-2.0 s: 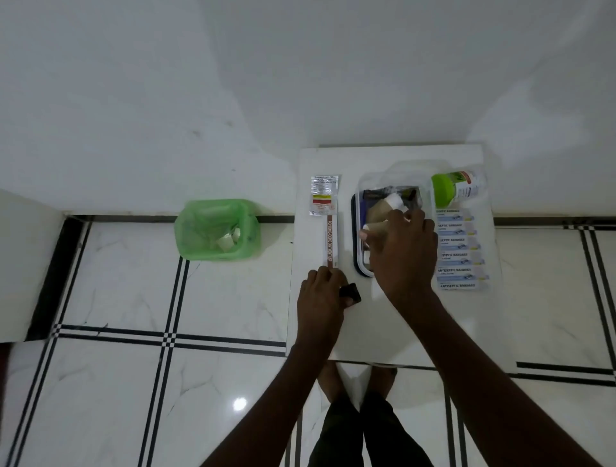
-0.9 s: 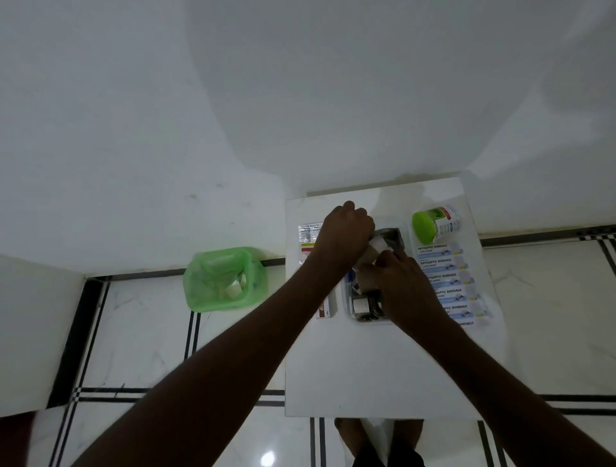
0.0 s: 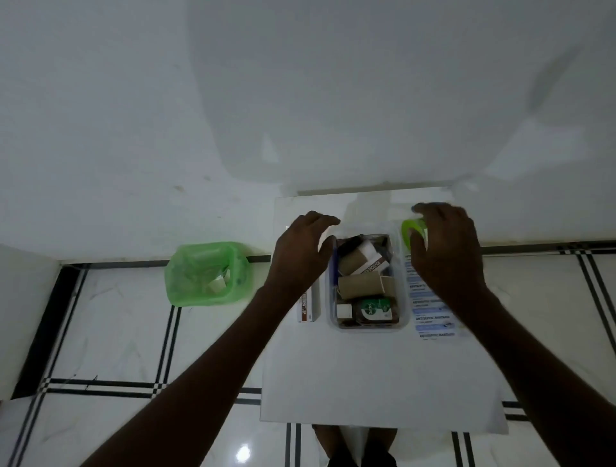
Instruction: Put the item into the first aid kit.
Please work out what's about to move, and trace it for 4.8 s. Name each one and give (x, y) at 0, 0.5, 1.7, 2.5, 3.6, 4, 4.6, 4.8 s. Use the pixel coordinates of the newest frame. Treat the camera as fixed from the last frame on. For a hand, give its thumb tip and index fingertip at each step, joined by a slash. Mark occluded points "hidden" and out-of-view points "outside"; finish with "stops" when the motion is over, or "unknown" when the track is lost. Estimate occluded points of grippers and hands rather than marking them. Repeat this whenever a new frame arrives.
white bottle with green cap: (421, 232) (424, 205) (350, 251) stops
long white and red ointment box: (306, 301) (301, 289) (384, 263) (384, 267) (386, 256) (387, 251) stops
silver foil tablet strip: (297, 244) (297, 244) (297, 244) (297, 244) (298, 242) (370, 276) (371, 296) (371, 296)
strip of antiseptic bandages: (430, 301) (430, 301) (430, 301) (430, 301) (430, 301) (423, 283) (444, 282) (426, 262)
left hand: (330, 235)/(337, 220) (293, 266)/(299, 253) (369, 278)/(361, 248) (336, 268)/(344, 241) (298, 248)/(290, 242) (361, 276)/(352, 254) (344, 274)/(341, 262) (341, 261)/(342, 251)
right hand: (417, 232)/(422, 214) (410, 214)/(427, 197) (385, 248)/(395, 235) (388, 288)/(398, 244) (338, 257)/(347, 230) (418, 284)/(453, 266) (444, 274)/(456, 267) (438, 243)/(447, 231)

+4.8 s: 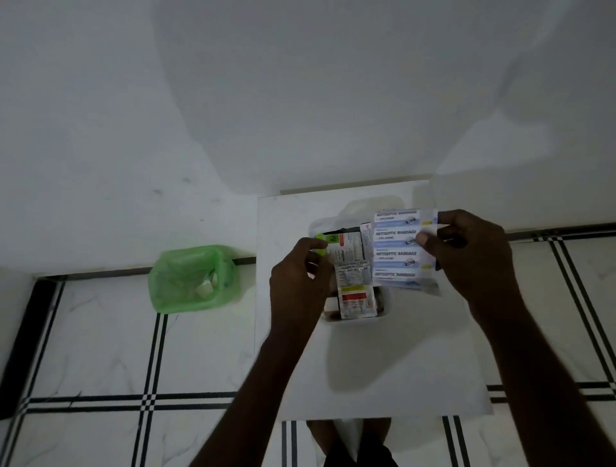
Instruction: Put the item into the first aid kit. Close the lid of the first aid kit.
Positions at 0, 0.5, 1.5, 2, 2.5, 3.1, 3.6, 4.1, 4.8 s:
strip of antiseptic bandages: (404, 250) (343, 273) (316, 270) (316, 270) hidden hidden hidden hidden hidden
black lid with first aid label: hidden hidden (375, 274) (353, 233) (349, 260) (341, 260) stops
clear plastic first aid box: (349, 271) (349, 271) (323, 269) (336, 268) (336, 268) hidden hidden hidden hidden
left hand: (324, 256)/(325, 246) (317, 265)/(304, 245) (286, 266)/(294, 258) (311, 269)/(309, 254) (311, 263)/(299, 255) (304, 260)/(301, 254) (318, 298)/(312, 296) (321, 298)/(305, 282) (310, 216)/(308, 225)
right hand: (417, 234)/(425, 221) (357, 259)/(370, 248) (391, 273)/(393, 281) (351, 255)/(355, 238) (387, 248)/(394, 235) (373, 257)/(379, 254) (374, 286)/(378, 289) (369, 282)/(381, 288) (355, 204)/(364, 220)

